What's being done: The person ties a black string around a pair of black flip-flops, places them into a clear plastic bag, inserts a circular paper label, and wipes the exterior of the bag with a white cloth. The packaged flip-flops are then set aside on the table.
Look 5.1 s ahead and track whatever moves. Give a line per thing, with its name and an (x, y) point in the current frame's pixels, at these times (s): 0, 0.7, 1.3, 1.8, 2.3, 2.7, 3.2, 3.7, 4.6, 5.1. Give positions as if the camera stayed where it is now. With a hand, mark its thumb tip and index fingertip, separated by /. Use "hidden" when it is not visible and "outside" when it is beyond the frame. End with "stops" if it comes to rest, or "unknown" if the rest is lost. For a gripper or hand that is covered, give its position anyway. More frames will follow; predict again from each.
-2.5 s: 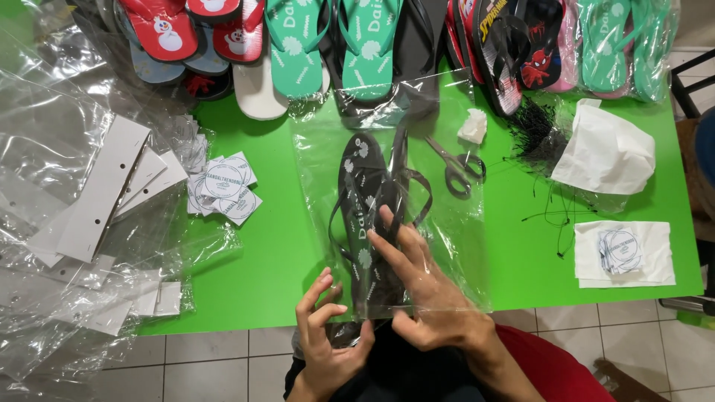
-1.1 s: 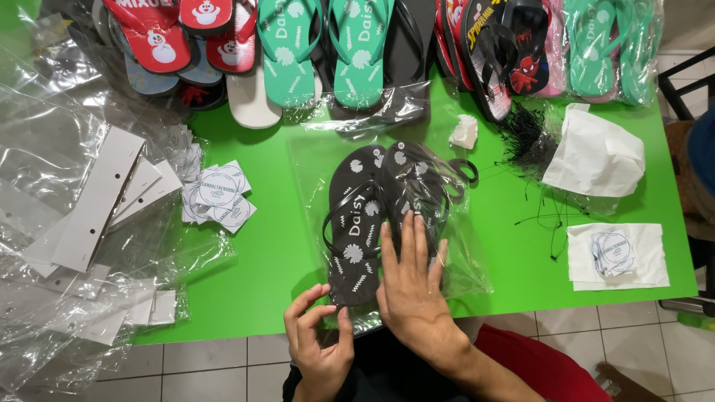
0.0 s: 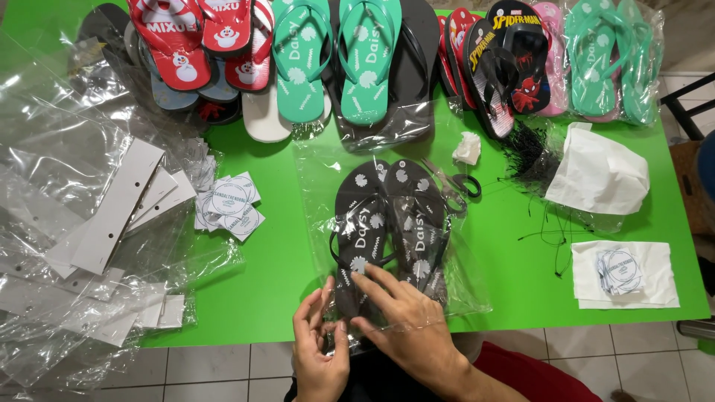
black Daisy flip-flop: (361, 237) (347, 234) (339, 232) (339, 232) (339, 232) (331, 225) (335, 237) stops
black Daisy flip-flop: (419, 233) (412, 234) (407, 235) (411, 222) (405, 224) (401, 225) stops
clear plastic bag: (389, 227) (382, 229) (381, 232) (383, 233) (375, 237) (368, 235) (371, 242) (375, 240) (369, 244) (369, 254)
left hand: (346, 328)/(321, 293) (343, 325)/(321, 289) (327, 328)/(304, 294) (323, 332)/(304, 297) (320, 335)/(305, 302) (317, 340)/(303, 307) (318, 343)/(307, 307) (326, 355)/(313, 315) outside/(315, 380) (273, 305)/(271, 293)
right hand: (355, 322)/(356, 274) (349, 323)/(361, 288) (377, 324)/(381, 307) (408, 304)/(394, 288) (368, 321)/(368, 291) (353, 312)/(350, 290) (414, 314)/(398, 282) (417, 371)/(409, 350) (471, 356)/(468, 344) (503, 329)/(492, 323)

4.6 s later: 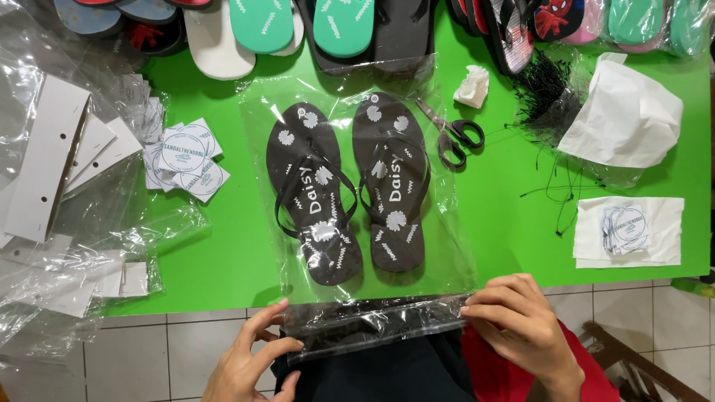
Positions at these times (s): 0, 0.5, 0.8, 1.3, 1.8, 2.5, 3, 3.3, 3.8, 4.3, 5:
black Daisy flip-flop: (313, 192) (313, 192) (313, 192) (313, 192) (313, 192) (313, 192) (294, 203) (278, 188) (282, 204) stops
black Daisy flip-flop: (391, 182) (391, 182) (391, 182) (391, 182) (391, 182) (391, 182) (368, 162) (331, 133) (331, 148) stops
clear plastic bag: (357, 207) (357, 220) (356, 215) (357, 216) (358, 214) (364, 216) (334, 198) (313, 185) (311, 191) (325, 191) (328, 199)
paper label with circular logo: hidden hidden hidden (166, 149) (273, 218) (296, 223) (263, 232) (247, 227) (364, 304) (406, 274) (392, 292)
left hand: (297, 371)/(300, 347) (251, 272)/(247, 260) (180, 172)/(160, 158) (175, 152)/(156, 135) (251, 217)/(247, 220) (287, 223)/(283, 222) (247, 236)/(247, 237) (231, 231)/(232, 235) (350, 302)/(346, 307) (384, 303)/(366, 306) (380, 307)/(372, 316)
right hand: (466, 321)/(464, 310) (503, 293)/(491, 287) (496, 292)/(491, 273) (459, 300)/(477, 263) (458, 276)/(473, 250) (444, 183)/(446, 151) (424, 150)/(409, 135) (380, 99)/(366, 84) (373, 317)/(369, 282) (408, 277)/(412, 269) (399, 289)/(385, 274)

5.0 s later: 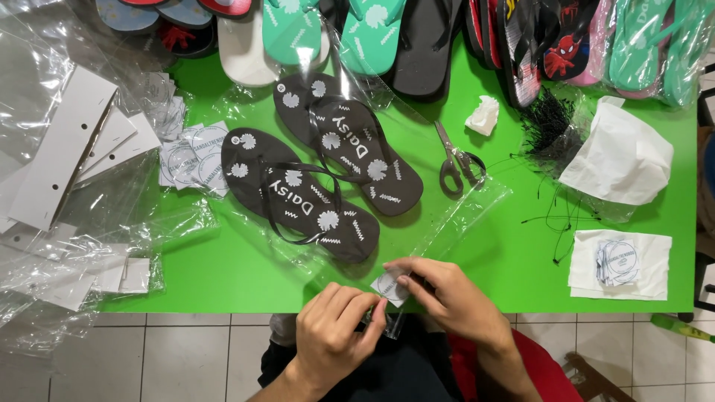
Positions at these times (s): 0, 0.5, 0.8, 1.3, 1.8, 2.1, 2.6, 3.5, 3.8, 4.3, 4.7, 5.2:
black Daisy flip-flop: (297, 192) (297, 192) (297, 192) (297, 192) (297, 192) (297, 192) (289, 197) (286, 207) (285, 207) (286, 207) (289, 209) (287, 213)
black Daisy flip-flop: (349, 143) (349, 143) (349, 143) (349, 143) (349, 143) (349, 143) (348, 151) (346, 159) (345, 160) (345, 160) (348, 162) (346, 166)
clear plastic bag: (341, 188) (340, 184) (339, 186) (338, 189) (344, 185) (338, 183) (329, 191) (327, 196) stops
paper label with circular logo: (392, 286) (361, 243) (355, 231) (349, 230) (349, 230) (349, 230) (337, 243) (334, 253) (333, 253) (335, 253) (337, 254) (337, 259)
left hand: (382, 296)/(374, 304) (380, 299)/(373, 307) (383, 303)/(374, 313) (376, 303)/(371, 301) (364, 328)/(366, 320) (363, 316)/(358, 320) (346, 335)/(338, 341) (335, 343)/(331, 346) (333, 343)/(317, 345) (324, 330)/(308, 341) (326, 332)/(302, 342) (325, 332)/(301, 350)
right hand: (400, 282)/(386, 269) (370, 249)/(369, 224) (362, 236)/(374, 222) (394, 252)/(394, 235) (510, 191)/(500, 172) (490, 189)/(485, 182) (480, 205)/(481, 200) (467, 207)/(475, 213) (462, 206)/(469, 207) (461, 204)/(472, 199) (462, 203)/(461, 188) (457, 194)/(459, 202)

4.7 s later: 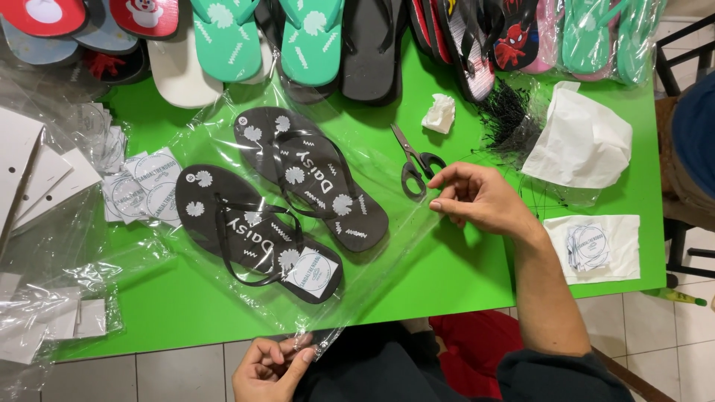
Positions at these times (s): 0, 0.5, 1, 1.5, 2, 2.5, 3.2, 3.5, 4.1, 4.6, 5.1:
black Daisy flip-flop: (257, 231) (257, 236) (270, 255) (277, 248) (279, 248) (276, 248) (279, 245) (296, 246) (307, 243) (313, 259) (313, 259)
black Daisy flip-flop: (312, 178) (311, 182) (313, 191) (321, 185) (322, 188) (320, 188) (327, 187) (335, 185) (344, 180) (341, 190) (341, 190)
clear plastic bag: (297, 212) (296, 217) (302, 228) (306, 222) (306, 221) (306, 222) (309, 221) (320, 219) (329, 214) (336, 219) (336, 219)
paper label with circular logo: (312, 272) (313, 277) (333, 285) (335, 276) (333, 278) (330, 278) (340, 279) (357, 275) (371, 269) (377, 276) (377, 276)
small crumpled white cloth: (439, 114) (439, 114) (439, 114) (439, 114) (439, 114) (439, 114) (439, 114) (439, 114) (439, 114) (439, 114) (449, 126)
left hand: (310, 350)/(286, 364) (310, 350)/(286, 372) (344, 379)/(313, 394) (404, 295)/(412, 267) (409, 296)/(411, 247) (413, 298)/(407, 250) (402, 321)/(401, 274) (398, 336)/(392, 316) (390, 350)/(399, 321) (382, 355)/(393, 334) (253, 287)/(247, 294)
right hand: (432, 208)/(430, 192) (427, 199)/(430, 205) (429, 195)/(434, 197) (431, 187)/(437, 188) (428, 196)/(442, 200) (434, 186)/(447, 190) (428, 193)/(443, 195) (438, 184)/(452, 185) (445, 173)/(460, 177) (472, 132)/(472, 120) (454, 126)/(455, 114)

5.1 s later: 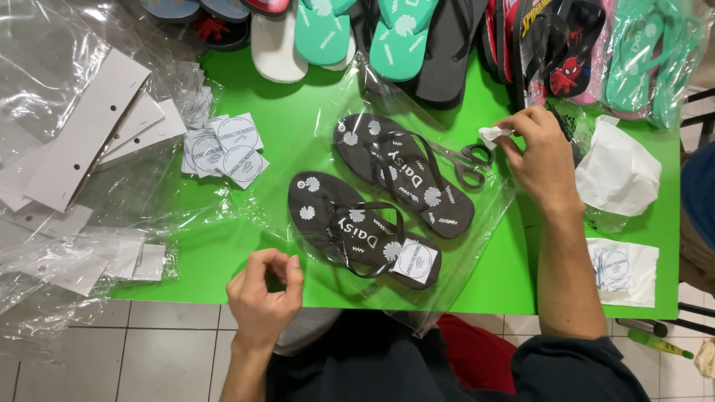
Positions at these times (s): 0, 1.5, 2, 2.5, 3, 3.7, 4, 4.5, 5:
small crumpled white cloth: (493, 135) (416, 186) (397, 197) (402, 194) (273, 233) (278, 226) (301, 195) (300, 241) (372, 158)
left hand: (292, 257)/(285, 264) (306, 259)/(294, 265) (316, 260)/(303, 264) (286, 257)/(272, 256) (258, 235)/(239, 227) (258, 239)/(232, 233) (260, 239)/(233, 237) (264, 241)/(230, 237) (266, 242)/(232, 239)
right hand: (496, 137)/(498, 126) (420, 201)/(422, 190) (405, 209)/(402, 199) (413, 207)/(410, 193) (285, 238)/(283, 231) (290, 226)/(281, 218) (320, 197)/(303, 194) (315, 236)/(306, 231) (372, 165)/(374, 158)

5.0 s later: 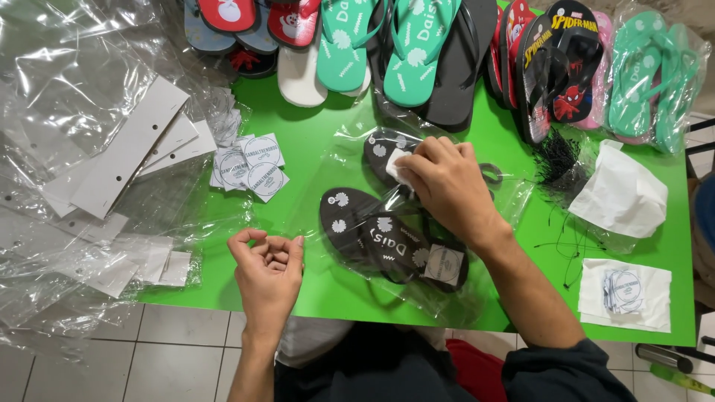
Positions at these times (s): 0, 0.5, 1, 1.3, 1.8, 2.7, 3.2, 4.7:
clear plastic bag: (410, 212) (413, 215) (411, 211) (412, 212) (412, 214) (408, 217) (409, 227) (412, 224)
small crumpled white cloth: (399, 165) (315, 242) (372, 263) (402, 264) (344, 238) (383, 201) (449, 200) (388, 168)
left hand: (297, 241)/(266, 237) (291, 218)/(279, 215) (283, 218)/(287, 227) (285, 219)/(288, 228) (285, 220)/(284, 228) (279, 222)/(284, 232) stops
right hand: (398, 172)/(400, 166) (324, 237)/(325, 241) (387, 271)/(379, 271) (409, 268)/(404, 271) (367, 245)/(350, 248) (393, 207)/(390, 214) (465, 210)/(455, 215) (392, 174)/(387, 171)

